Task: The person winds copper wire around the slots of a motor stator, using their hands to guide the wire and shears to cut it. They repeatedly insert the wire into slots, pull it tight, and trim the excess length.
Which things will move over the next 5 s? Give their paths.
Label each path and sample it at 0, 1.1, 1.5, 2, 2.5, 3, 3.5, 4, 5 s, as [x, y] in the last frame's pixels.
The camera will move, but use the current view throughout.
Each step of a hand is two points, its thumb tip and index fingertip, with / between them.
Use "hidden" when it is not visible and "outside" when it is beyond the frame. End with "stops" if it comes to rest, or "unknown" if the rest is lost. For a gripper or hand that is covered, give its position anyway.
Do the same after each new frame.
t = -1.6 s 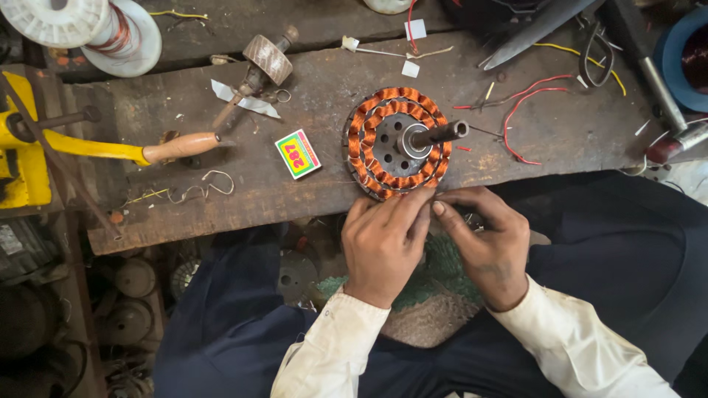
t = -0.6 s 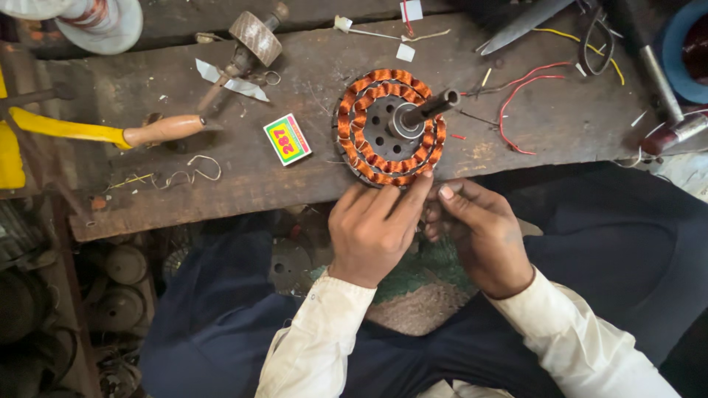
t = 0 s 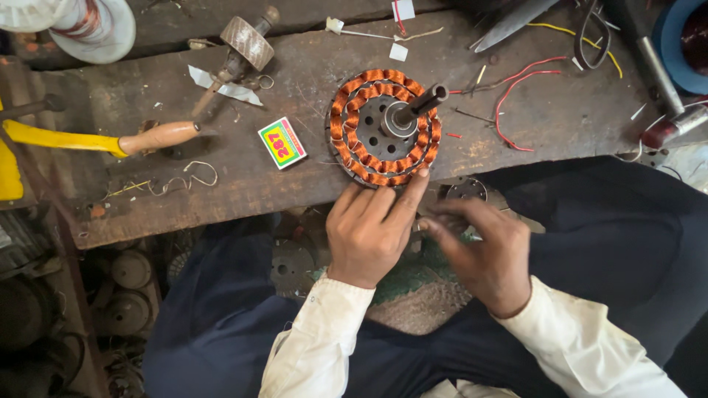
right hand: [428, 224]/[438, 205] [446, 193]/[440, 192] [445, 196]/[445, 180] [463, 175]/[476, 157] [480, 178]/[461, 191] [453, 189]/[445, 194] [449, 182]/[437, 206] [445, 188]/[451, 184] [450, 194]/[457, 180]

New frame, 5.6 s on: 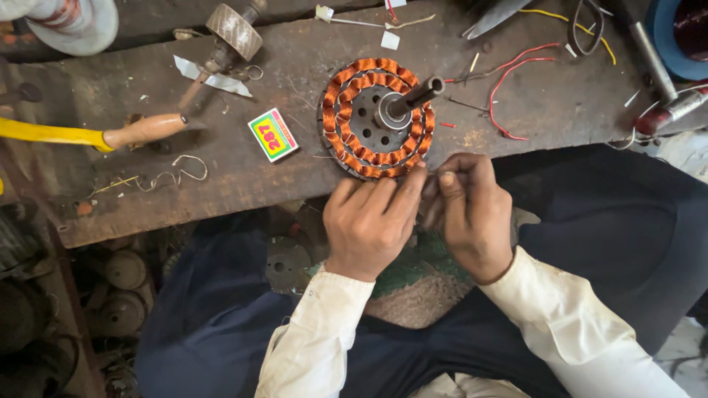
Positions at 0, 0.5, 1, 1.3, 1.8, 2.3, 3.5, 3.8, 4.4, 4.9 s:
right hand: [445, 175]/[446, 172] [443, 173]/[450, 168] [436, 176]/[435, 176] [440, 170]/[441, 168] [432, 184]/[433, 181] [439, 178]/[440, 177] [435, 185]/[434, 183] [432, 184]/[433, 183] [443, 178]/[445, 173] [432, 180]/[439, 169]

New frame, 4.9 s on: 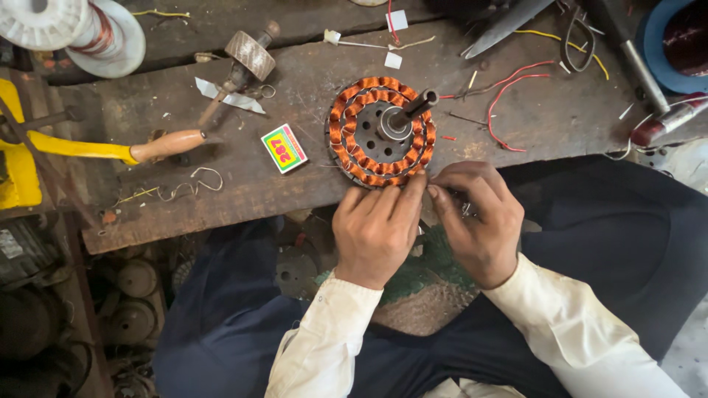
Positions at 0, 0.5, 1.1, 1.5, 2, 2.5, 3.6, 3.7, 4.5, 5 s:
right hand: [435, 188]/[441, 176] [443, 197]/[455, 173] [453, 187]/[458, 170] [447, 185]/[457, 179] [450, 183]/[451, 180] [450, 188]/[461, 179] [448, 182]/[464, 168] [435, 185]/[444, 178] [428, 199]/[437, 187] [434, 191]/[442, 177]

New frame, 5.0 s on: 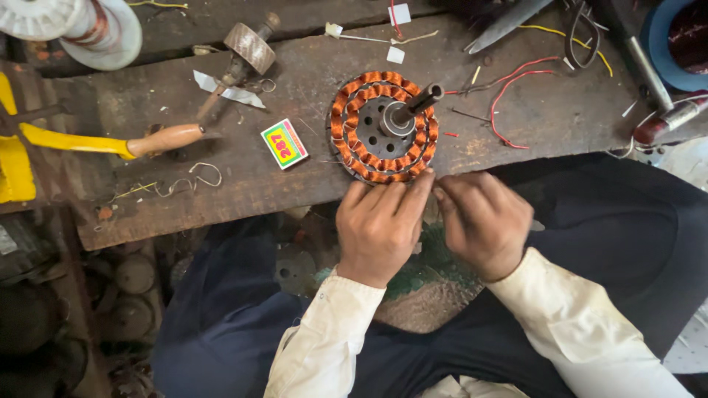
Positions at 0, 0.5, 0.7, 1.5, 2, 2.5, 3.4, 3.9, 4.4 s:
large metal shears: [551, 3] [551, 3] [551, 3] [551, 3] [551, 3] [551, 3] [551, 3] outside outside
left hand: [419, 189]/[428, 168] [417, 194]/[427, 165] [417, 190]/[427, 165] [419, 185]/[424, 164] [420, 187]/[425, 165] [421, 187]/[426, 165] [438, 205]/[448, 182] [416, 194]/[439, 191] [472, 216]/[489, 218]
right hand: [438, 188]/[446, 174] [443, 187]/[448, 179] [451, 185]/[448, 188] [467, 166]/[470, 160] [481, 160]/[444, 199] [443, 177]/[450, 172] [575, 68]/[601, 63] [606, 39]/outside [595, 9]/outside

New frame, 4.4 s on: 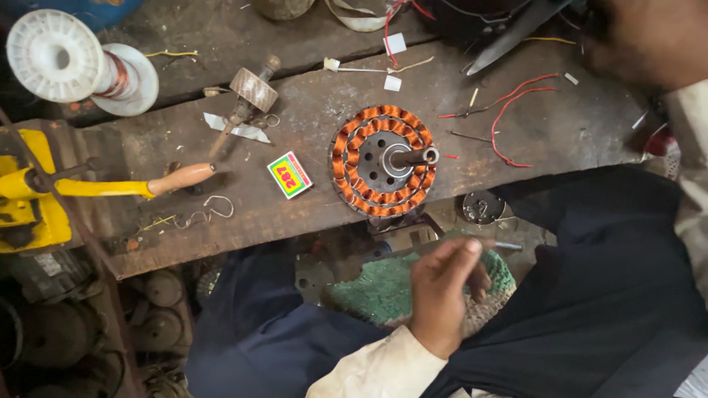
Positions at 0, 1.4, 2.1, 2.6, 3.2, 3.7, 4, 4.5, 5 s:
large metal shears: [553, 6] [703, 12] [707, 291] [554, 306] [447, 285] [446, 288] [447, 289] [451, 288] [621, 194]
left hand: [471, 248]/[489, 248] [522, 235]/[532, 228] [649, 291]/[591, 193] [603, 277]/[579, 259] [467, 259]/[443, 202] [462, 259]/[440, 205] [464, 262]/[441, 207] [464, 259]/[446, 205] [413, 199]/[436, 187]
right hand: [586, 39]/[597, 9] outside outside [527, 315]/[548, 281] [435, 312]/[446, 269] [435, 314]/[444, 270] [436, 316]/[444, 270] [439, 309]/[444, 277] [566, 203]/[610, 167]

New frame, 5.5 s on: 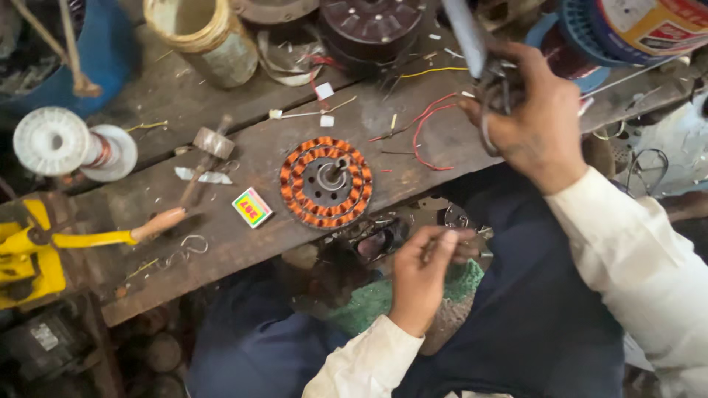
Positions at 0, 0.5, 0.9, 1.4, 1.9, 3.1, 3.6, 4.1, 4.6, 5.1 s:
large metal shears: [485, 69] [478, 88] [534, 95] [494, 205] [483, 205] [481, 240] [472, 245] [473, 236] [499, 120] [463, 110]
curved red wire: [416, 135] [416, 135] [416, 135] [438, 115] [420, 99] stops
red wire with dark middle section: [414, 122] [414, 122] [402, 158] [419, 119] [421, 116] [409, 122] stops
thin dark insulation sleeve: [397, 153] [393, 150] [404, 154] [411, 128] [425, 128] [399, 134] [421, 138] [417, 139] [428, 147] [437, 169]
left hand: [451, 232]/[459, 231] [407, 171]/[405, 156] [420, 163]/[398, 161] [419, 125]/[420, 98] [437, 121]/[435, 109] [402, 139]/[391, 128] [428, 144]/[424, 133] [417, 143]/[411, 134] [434, 168]/[436, 151] [434, 193]/[433, 166]
right hand: [465, 103]/[501, 55] [465, 122]/[491, 70] [508, 125]/[506, 90] [506, 241]/[467, 190] [482, 237]/[455, 191] [471, 277]/[448, 218] [459, 281]/[444, 228] [464, 268]/[451, 223] [500, 142]/[518, 100] [456, 185]/[450, 158]

